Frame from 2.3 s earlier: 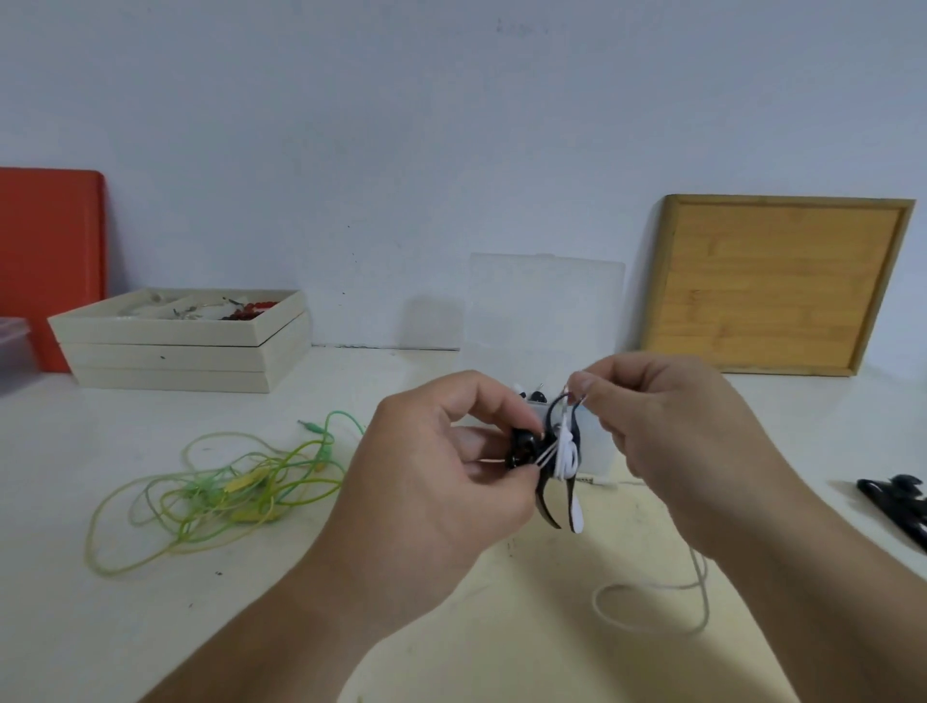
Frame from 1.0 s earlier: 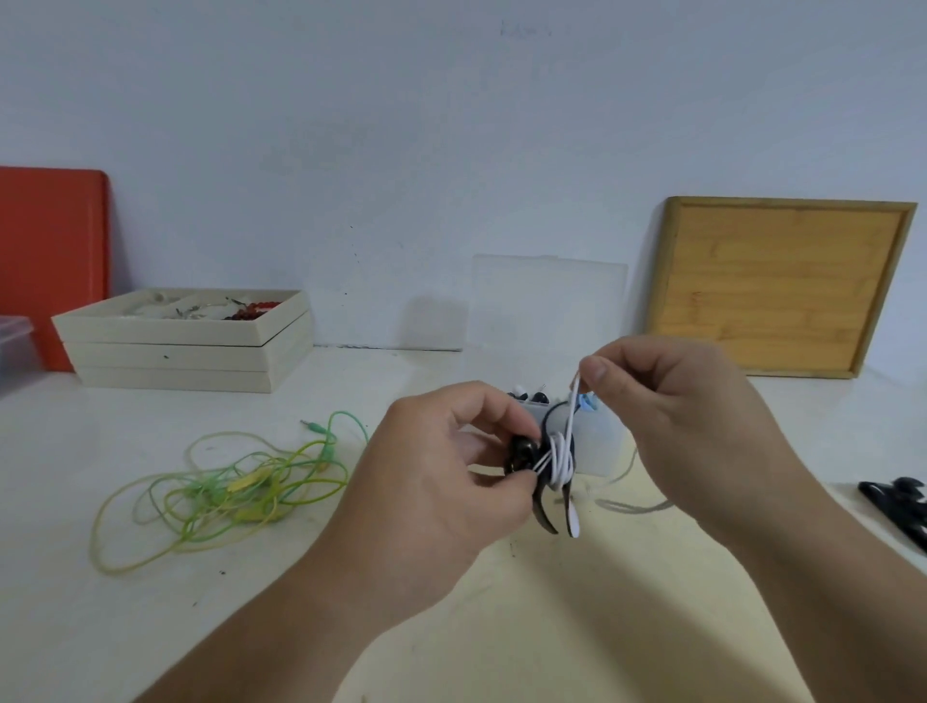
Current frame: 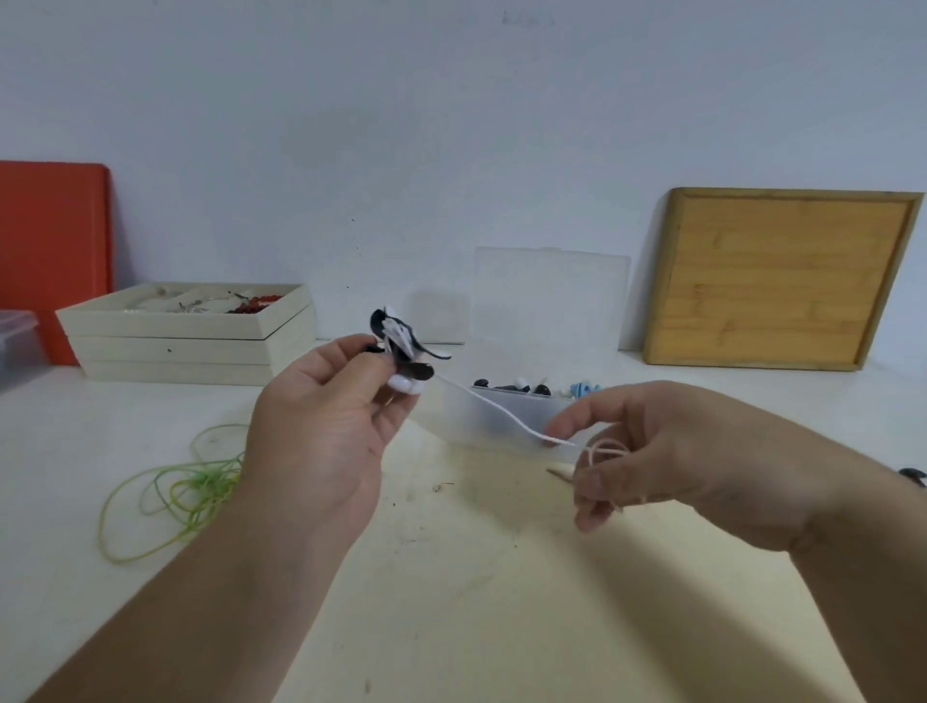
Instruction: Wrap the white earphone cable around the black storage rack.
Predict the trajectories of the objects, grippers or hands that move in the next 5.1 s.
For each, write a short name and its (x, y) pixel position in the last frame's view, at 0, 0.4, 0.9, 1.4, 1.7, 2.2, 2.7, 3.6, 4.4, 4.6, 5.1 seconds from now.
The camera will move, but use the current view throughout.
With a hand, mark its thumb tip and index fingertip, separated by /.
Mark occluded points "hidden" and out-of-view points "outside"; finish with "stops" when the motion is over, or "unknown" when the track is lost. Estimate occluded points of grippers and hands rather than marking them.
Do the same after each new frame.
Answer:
black cable winder rack: (400, 352) (338, 349) (468, 376) (470, 387) (481, 400) (485, 413) (533, 453) (523, 401) (510, 437) (535, 441) (536, 451)
white earphones: (404, 348) (339, 346) (477, 369) (482, 384) (493, 393) (501, 412) (551, 449) (539, 397) (527, 421) (551, 435) (555, 448)
left hand: (398, 364)/(388, 345) (336, 365)/(325, 344) (473, 393)/(455, 359) (468, 402)/(465, 372) (484, 408)/(477, 384) (486, 425)/(493, 400) (524, 468)/(544, 443) (516, 418)/(517, 379) (513, 450)/(524, 416) (542, 463)/(540, 427) (532, 468)/(546, 436)
right hand: (578, 498)/(553, 457) (716, 384)/(675, 380) (506, 420)/(486, 437) (519, 416)/(518, 464) (517, 479)/(544, 531) (543, 438)/(552, 483) (565, 359)/(571, 387) (504, 436)/(523, 511) (540, 409)/(538, 457) (561, 375)/(574, 413) (564, 364)/(575, 406)

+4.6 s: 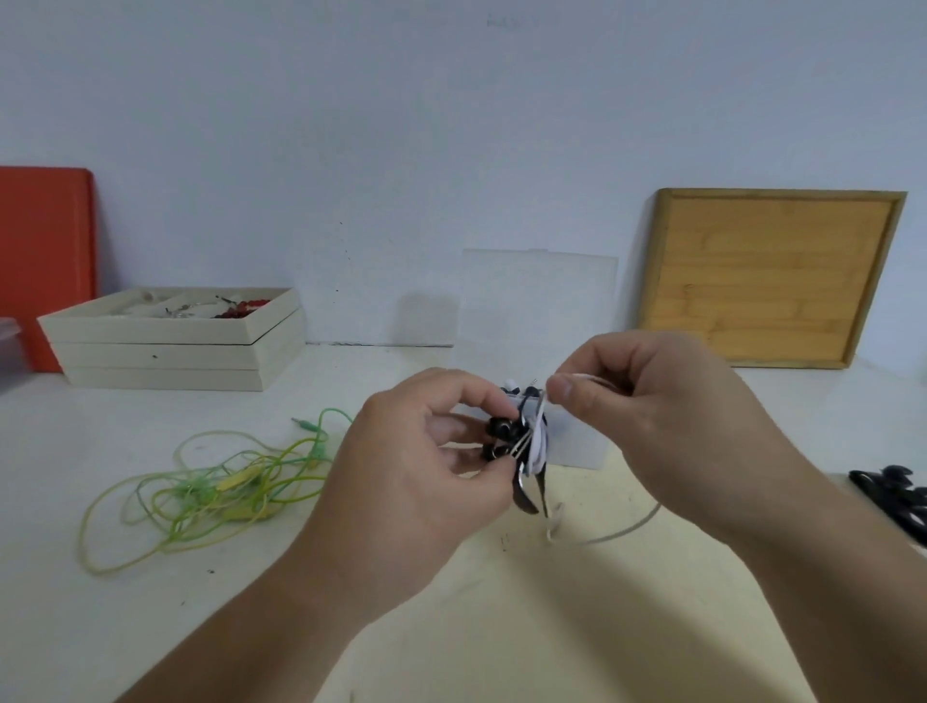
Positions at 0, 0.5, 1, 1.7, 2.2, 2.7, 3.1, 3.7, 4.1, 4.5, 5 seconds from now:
black cable winder rack: (520, 444) (521, 454) (531, 440) (479, 408) (472, 419) (520, 455) (529, 455) (478, 405) (442, 410) (485, 429) (496, 439)
white earphones: (536, 438) (540, 451) (550, 438) (490, 405) (490, 420) (537, 456) (548, 451) (490, 402) (462, 412) (501, 433) (492, 442)
left hand: (527, 466)/(524, 430) (518, 471)/(531, 439) (520, 463)/(531, 413) (485, 425)/(470, 386) (475, 446)/(485, 405) (508, 474)/(529, 430) (522, 477)/(542, 393) (483, 422)/(457, 358) (449, 422)/(460, 372) (499, 451)/(517, 393) (504, 482)/(518, 407)
right hand: (546, 377)/(559, 415) (549, 366)/(560, 408) (547, 402)/(563, 441) (504, 479)/(499, 528) (493, 463)/(496, 506) (548, 372)/(560, 404) (548, 403)/(570, 439) (497, 451)/(500, 506) (492, 459)/(478, 499) (512, 410)/(532, 467) (537, 398)/(552, 452)

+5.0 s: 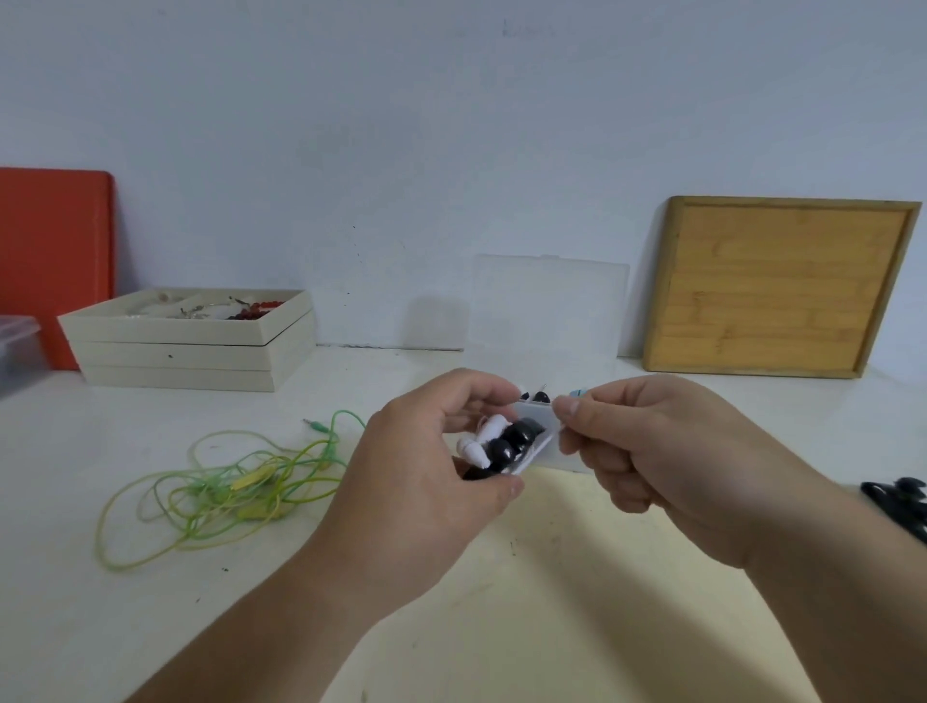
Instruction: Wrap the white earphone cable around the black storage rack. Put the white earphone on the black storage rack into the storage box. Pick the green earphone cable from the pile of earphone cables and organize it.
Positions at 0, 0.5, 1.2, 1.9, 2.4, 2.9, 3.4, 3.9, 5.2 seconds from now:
black cable winder rack: (508, 444) (528, 462) (500, 424) (500, 421) (495, 431) (512, 466) (485, 346) (504, 394) (471, 387)
white earphones: (504, 446) (506, 464) (481, 428) (494, 432) (495, 440) (497, 470) (477, 335) (512, 385) (480, 381)
green earphones: (256, 483) (256, 483) (256, 483) (256, 483) (256, 483) (256, 483) (256, 483) hidden (442, 451)
yellow earphones: (217, 502) (217, 502) (217, 502) (217, 502) (217, 502) (217, 502) (217, 502) hidden (339, 510)
left hand: (516, 486)/(531, 413) (529, 472)/(533, 413) (533, 428)/(508, 394) (487, 415)/(484, 385) (484, 417)/(473, 389) (550, 498)/(535, 456) (514, 345)/(492, 315) (512, 382)/(510, 375) (424, 384)/(423, 423)
right hand: (550, 404)/(564, 457) (524, 407)/(531, 468) (518, 415)/(534, 432) (504, 431)/(525, 419) (510, 432)/(506, 422) (532, 479)/(533, 472) (581, 425)/(567, 383) (591, 425)/(568, 398) (524, 411)/(512, 433)

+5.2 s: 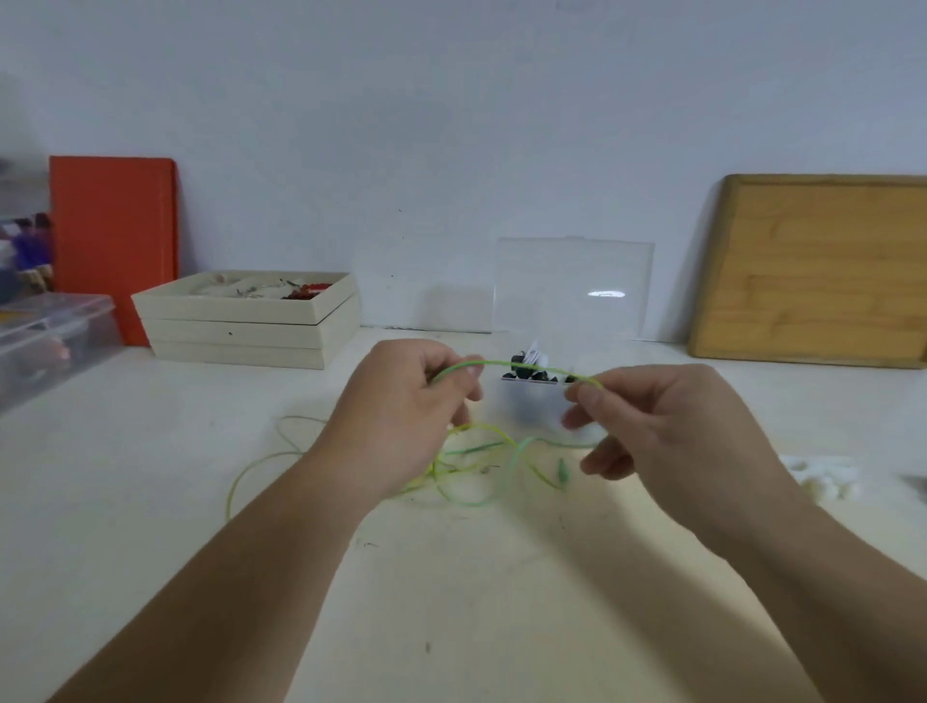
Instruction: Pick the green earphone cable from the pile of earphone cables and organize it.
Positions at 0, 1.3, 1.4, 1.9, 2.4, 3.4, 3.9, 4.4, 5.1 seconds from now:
green earphones: (507, 420) (560, 465) (527, 458) (638, 496) (577, 505) (714, 424) (684, 532) (588, 583) (612, 569)
yellow earphones: (413, 471) (306, 448) (305, 449) (298, 461) (321, 463) (338, 500) (316, 470) stops
left hand: (478, 361)/(477, 398) (515, 360)/(469, 419) (514, 359)/(471, 421) (480, 377)/(441, 425) (550, 423)/(505, 454) (355, 469)/(324, 452) (517, 479)/(509, 457) (524, 490)/(517, 458) (539, 494)/(525, 485)
right hand: (578, 388)/(566, 409) (541, 416)/(553, 369) (510, 466)/(535, 472) (714, 426)/(730, 419) (547, 469)/(507, 370) (826, 312)/(897, 337) (707, 443)/(668, 422) (532, 482)/(573, 509) (585, 506)/(584, 518)

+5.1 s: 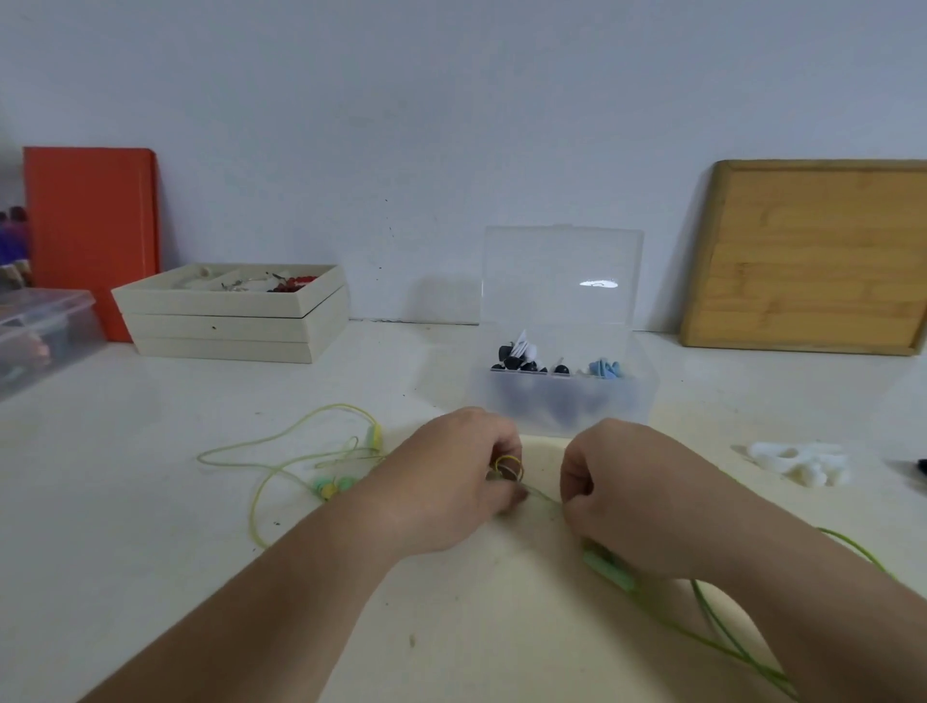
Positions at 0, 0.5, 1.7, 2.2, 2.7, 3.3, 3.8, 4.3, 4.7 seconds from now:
green earphones: (601, 560) (570, 549) (669, 411) (724, 413) (687, 447) (680, 453) (669, 466) (659, 459) (677, 490)
yellow earphones: (301, 464) (304, 459) (396, 515) (400, 515) (408, 533) stops
left hand: (528, 486)/(513, 477) (522, 384)/(517, 414) (517, 400)/(519, 401) (462, 315)/(480, 376) (583, 461)/(548, 388) (543, 401)/(552, 386) (508, 369)/(505, 338) (517, 410)/(520, 361) (511, 354)/(526, 378)
right hand: (573, 497)/(572, 509) (543, 438)/(551, 486) (641, 337)/(668, 370) (690, 318)/(719, 339) (612, 343)/(629, 376) (577, 381)/(586, 356) (573, 413)/(651, 391) (574, 415)/(606, 398) (569, 463)/(641, 421)

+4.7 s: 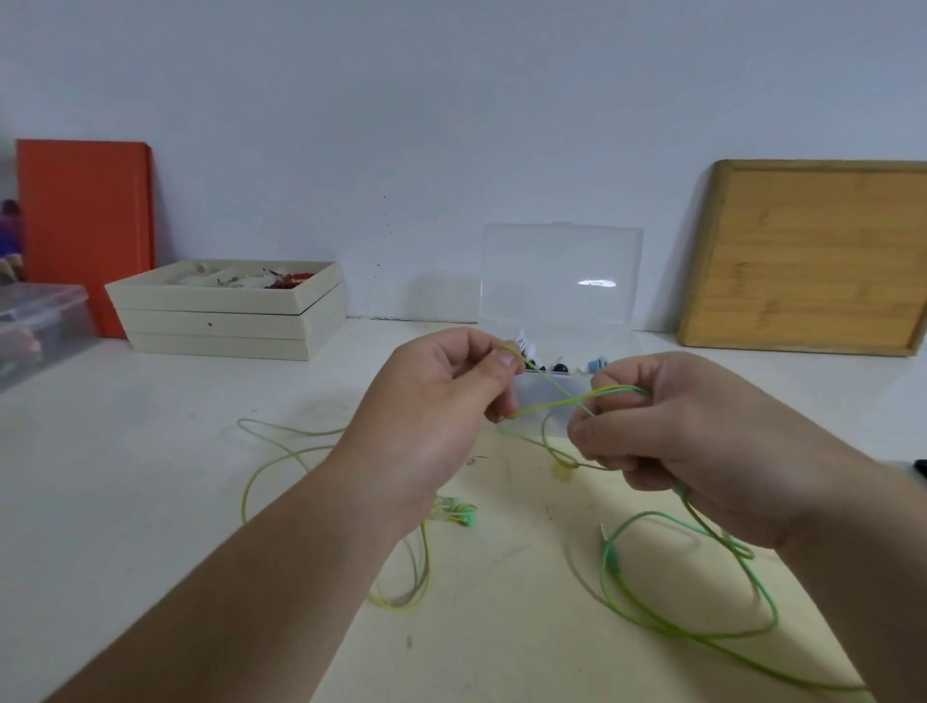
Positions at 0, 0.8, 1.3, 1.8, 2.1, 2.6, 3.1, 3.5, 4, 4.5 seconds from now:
green earphones: (678, 490) (678, 498) (679, 486) (672, 465) (670, 482) (645, 450) (685, 426) (716, 505) (737, 491) (740, 513)
yellow earphones: (408, 539) (408, 539) (408, 539) (408, 539) (402, 527) (406, 518) (405, 523) (317, 470) stops
white cable winder rack: hidden hidden hidden hidden hidden hidden (788, 462) (788, 462) (788, 462) (752, 442)
left hand: (511, 352)/(526, 377) (539, 453)/(549, 415) (528, 414)/(543, 410) (537, 440)/(541, 423) (496, 344)/(525, 365) (490, 329)/(468, 215) (476, 363)/(497, 359) (576, 407)/(545, 314) (559, 376)/(553, 399) (613, 441)/(607, 494)
right hand: (569, 462)/(642, 420) (570, 478)/(613, 470) (563, 436)/(644, 403) (637, 315)/(618, 339) (639, 325)/(687, 360) (648, 351)/(705, 375) (828, 265)/(803, 292) (655, 353)/(633, 385) (715, 376)/(700, 352) (766, 454)/(763, 449)

